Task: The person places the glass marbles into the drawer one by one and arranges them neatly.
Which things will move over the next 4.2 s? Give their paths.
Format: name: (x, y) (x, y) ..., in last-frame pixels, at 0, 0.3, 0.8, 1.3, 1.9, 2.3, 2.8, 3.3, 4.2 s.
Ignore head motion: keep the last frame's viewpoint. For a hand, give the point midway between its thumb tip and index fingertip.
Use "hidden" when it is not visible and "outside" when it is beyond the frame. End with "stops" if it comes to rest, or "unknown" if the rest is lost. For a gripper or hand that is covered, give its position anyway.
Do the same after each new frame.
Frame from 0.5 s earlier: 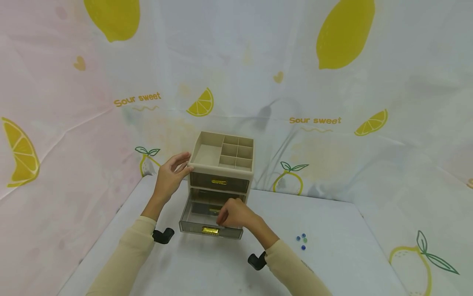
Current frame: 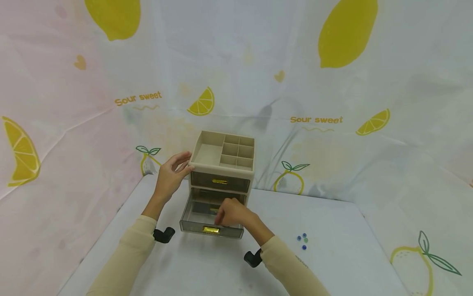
right hand: (214, 226) (209, 226) (207, 225) (203, 225) (209, 217) (229, 206) (268, 203) (298, 215) (303, 234)

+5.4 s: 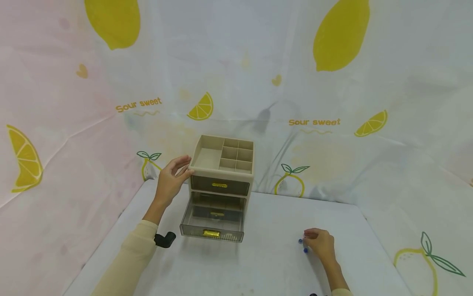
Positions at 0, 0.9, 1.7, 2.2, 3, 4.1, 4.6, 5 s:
blue glass marble: (305, 238) (305, 238) (297, 225) (284, 210) (249, 206) (216, 222) (213, 223) (212, 226)
right hand: (301, 237) (303, 238) (294, 224) (281, 210) (245, 208) (213, 223) (210, 224) (210, 226)

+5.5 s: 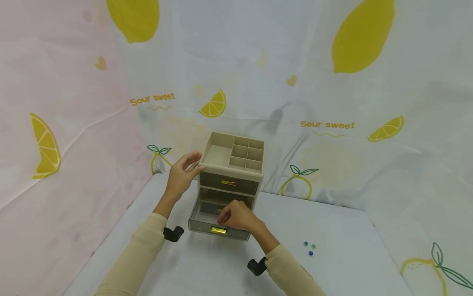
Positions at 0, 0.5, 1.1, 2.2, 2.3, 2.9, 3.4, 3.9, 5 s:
right hand: (216, 225) (214, 225) (212, 223) (283, 211) (290, 214) (310, 235) (312, 245) (311, 247) (309, 241)

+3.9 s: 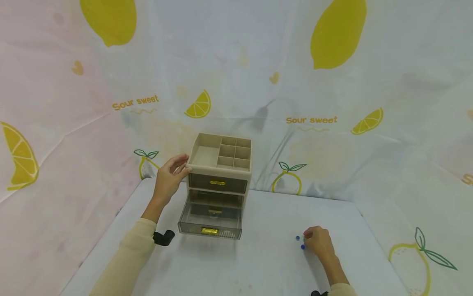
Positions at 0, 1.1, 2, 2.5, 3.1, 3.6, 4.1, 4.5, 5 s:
green glass marble: (305, 239) (304, 236) (288, 220) (273, 212) (251, 210) (234, 214) (223, 219) (221, 221) (219, 224)
right hand: (302, 241) (300, 235) (284, 220) (268, 212) (247, 211) (229, 215) (218, 220) (217, 223) (216, 227)

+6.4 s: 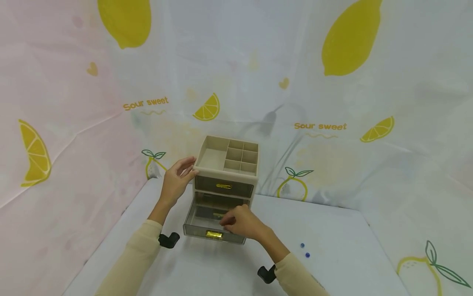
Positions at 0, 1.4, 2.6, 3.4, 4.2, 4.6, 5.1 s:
blue glass marble: (302, 245) (302, 245) (302, 245) (302, 246) (306, 248) (302, 243) (291, 235)
right hand: (218, 227) (291, 223) (297, 238) (299, 246) (303, 248) (300, 242) (288, 234)

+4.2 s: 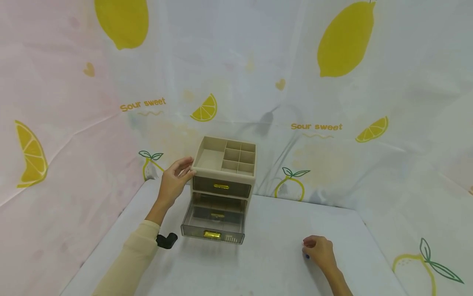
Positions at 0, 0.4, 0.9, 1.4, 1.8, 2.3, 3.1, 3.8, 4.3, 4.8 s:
blue glass marble: (304, 247) (300, 242) (289, 234) (271, 222) (251, 215) (232, 221) (227, 228) hidden hidden hidden
right hand: (301, 247) (298, 241) (286, 234) (267, 221) (246, 216) (227, 222) (222, 229) (224, 231) (223, 231) (231, 212)

